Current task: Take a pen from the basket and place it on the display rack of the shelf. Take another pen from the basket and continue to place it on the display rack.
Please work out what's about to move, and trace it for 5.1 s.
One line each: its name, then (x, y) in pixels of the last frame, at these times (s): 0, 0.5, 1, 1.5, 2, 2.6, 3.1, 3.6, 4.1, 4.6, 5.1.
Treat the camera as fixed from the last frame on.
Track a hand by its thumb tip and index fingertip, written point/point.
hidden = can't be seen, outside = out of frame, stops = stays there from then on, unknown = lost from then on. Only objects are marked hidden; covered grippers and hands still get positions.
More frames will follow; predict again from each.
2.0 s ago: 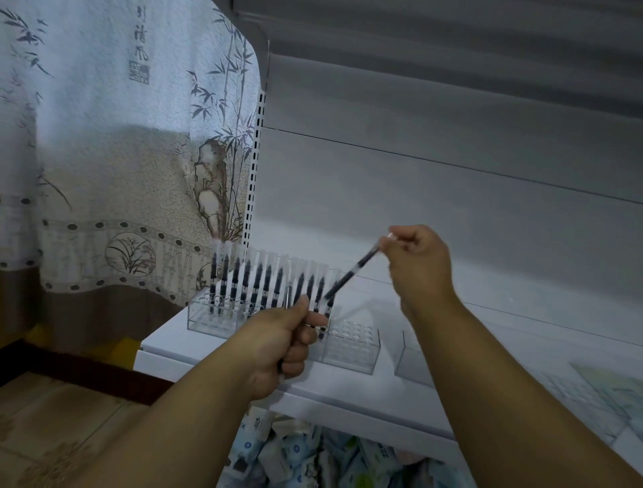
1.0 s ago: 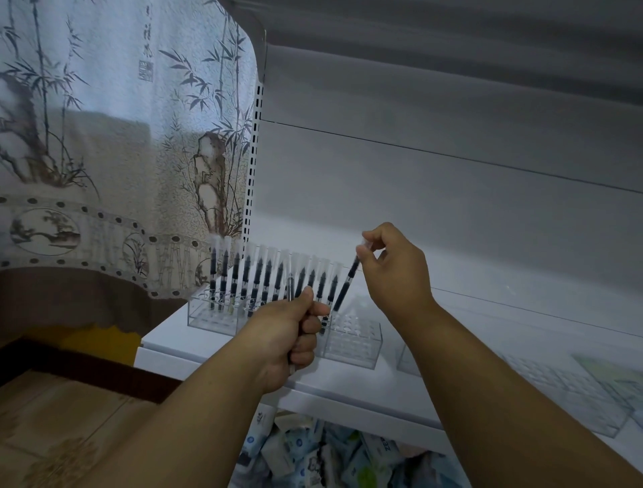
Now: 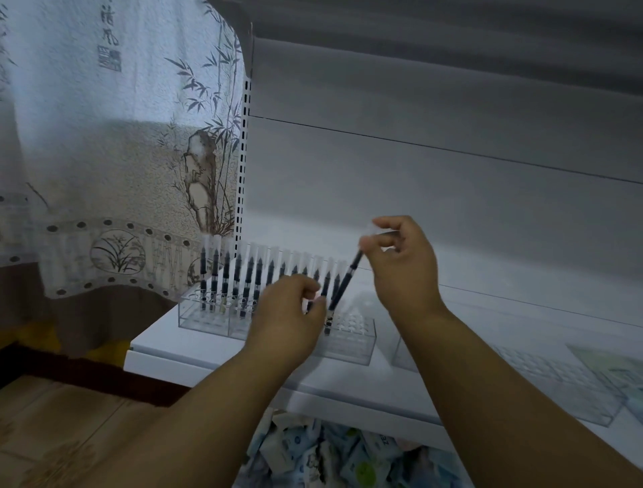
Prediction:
black pen with clear cap: (348, 276) (345, 296) stops
left hand: (321, 297)/(319, 289) (293, 338)/(305, 313) (286, 330)/(295, 295) outside outside outside outside outside outside outside outside
right hand: (366, 236)/(374, 222) (351, 266)/(354, 260) (340, 270)/(349, 243) outside outside outside outside outside outside outside outside

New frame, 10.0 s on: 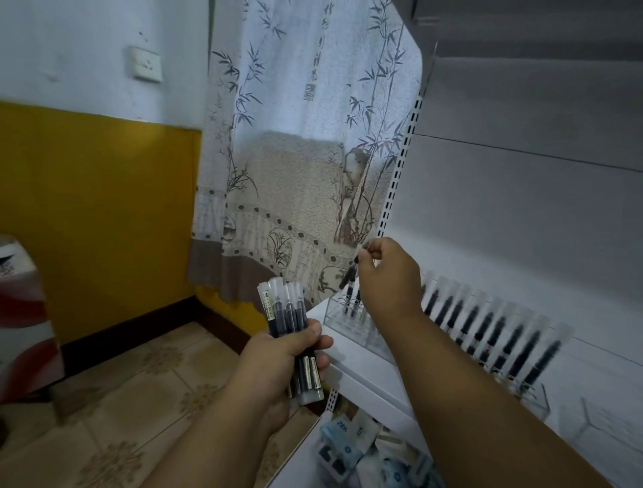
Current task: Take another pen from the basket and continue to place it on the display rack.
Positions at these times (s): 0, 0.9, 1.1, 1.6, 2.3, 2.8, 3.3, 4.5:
bunch of black pens: (293, 340) (301, 337) (311, 333) (310, 332) (320, 331) (320, 334) (323, 336) (331, 334)
black pen with clear cap: (352, 270) (345, 288) (347, 287) stops
black pen with clear cap: hidden hidden (323, 327) (371, 270) (361, 286) stops
black pen with clear cap: hidden hidden hidden hidden hidden (383, 270) (370, 287) (371, 289)
left hand: (321, 327)/(319, 325) (326, 325)/(327, 323) (335, 323)/(341, 318) (332, 320)/(336, 323) (345, 321)/(349, 321) (347, 317)/(351, 322) (350, 323)/(351, 323) (360, 321)/(360, 322)
right hand: (366, 246)/(366, 248) (332, 267)/(347, 287) (318, 284)/(319, 290) (390, 227)/(393, 219) (338, 267)/(338, 263) (410, 229)/(416, 222) (382, 256)/(377, 249) (409, 237)/(411, 240)

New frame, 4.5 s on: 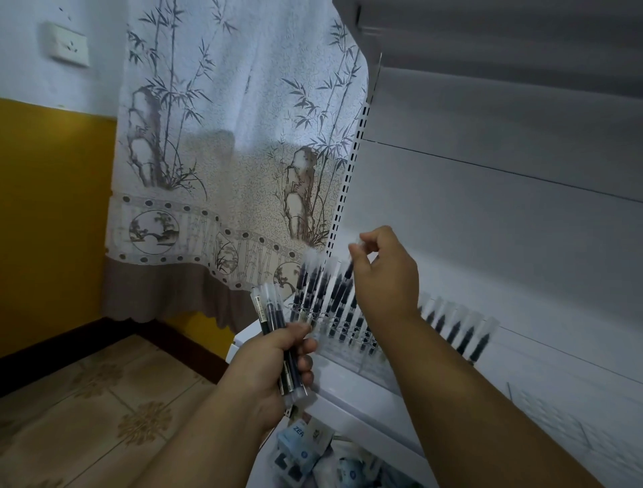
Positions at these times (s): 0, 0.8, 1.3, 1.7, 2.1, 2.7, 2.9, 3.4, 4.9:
bunch of black pens: (280, 342) (294, 343) (305, 342) (289, 337) (276, 324) (276, 326) (280, 330) (282, 331) (309, 345)
black pen with clear cap: hidden hidden (315, 335) (335, 294) (323, 297) (348, 282) (347, 283) (340, 305) hidden
left hand: (310, 327)/(310, 328) (321, 344)/(330, 326) (334, 344)/(347, 327) (317, 334)/(332, 322) (307, 315)/(310, 309) (306, 316)/(311, 308) (307, 320)/(314, 312) (311, 317)/(317, 315) (334, 344)/(341, 335)
right hand: (356, 241)/(358, 244) (344, 261)/(342, 264) (303, 285)/(299, 282) (348, 252)/(353, 246) (336, 286)/(324, 273) (346, 274)/(355, 274) (345, 271)/(353, 276) (334, 300)/(352, 314) (355, 274)/(354, 270)

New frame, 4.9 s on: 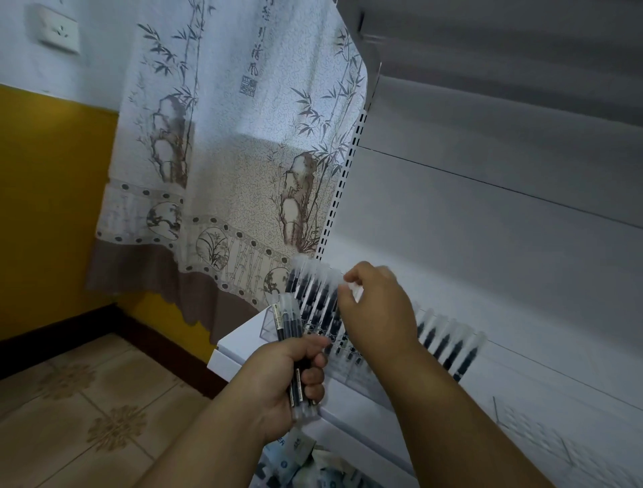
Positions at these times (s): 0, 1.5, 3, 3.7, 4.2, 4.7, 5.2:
bunch of black pens: (295, 354) (306, 355) (308, 357) (322, 357) (335, 353) (319, 352) (326, 355)
black pen with clear cap: hidden hidden hidden hidden (348, 342) (388, 316) (388, 316)
left hand: (321, 354)/(329, 344) (339, 345)/(342, 346) (336, 342)/(348, 342) (360, 339)/(340, 351) (379, 345)/(354, 353) (336, 320)/(347, 347) (347, 330)/(352, 348)
right hand: (346, 282)/(345, 277) (358, 276)/(357, 286) (369, 280)/(368, 284) (376, 285)/(374, 298) (345, 299)/(348, 288) (404, 278)/(404, 268) (401, 277)/(404, 269)

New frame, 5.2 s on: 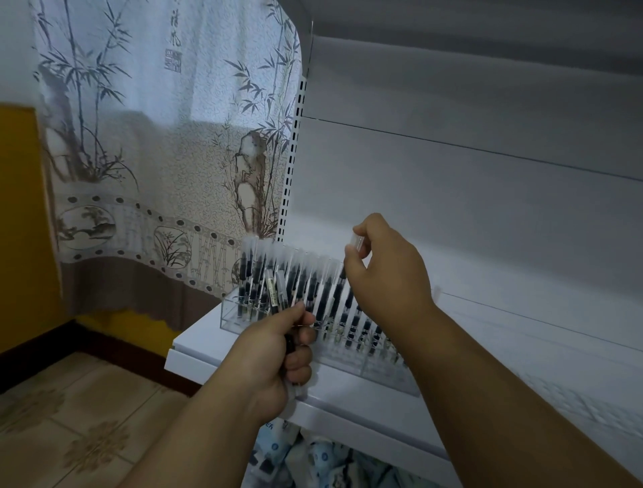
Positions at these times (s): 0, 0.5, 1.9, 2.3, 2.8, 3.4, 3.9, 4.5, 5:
black pen with clear cap: (341, 285) (333, 302) hidden hidden hidden hidden hidden hidden hidden
black pen with clear cap: hidden hidden (284, 327) (293, 329) (285, 326) (299, 306) (384, 283) (365, 303) (362, 311)
left hand: (304, 306)/(311, 323) (321, 311)/(331, 323) (299, 295)/(319, 311) (306, 294)/(326, 308) (296, 288)/(317, 300) (293, 274)/(333, 287) (336, 332)/(339, 317) (329, 357)/(337, 339) (328, 362)/(336, 341)
right hand: (351, 244)/(354, 235) (335, 259)/(331, 249) (360, 265)/(359, 268) (358, 261)/(355, 267) (360, 270)/(357, 280) (347, 284)/(347, 296) (404, 246)/(405, 238) (374, 266)/(373, 262) (373, 278)/(368, 272)

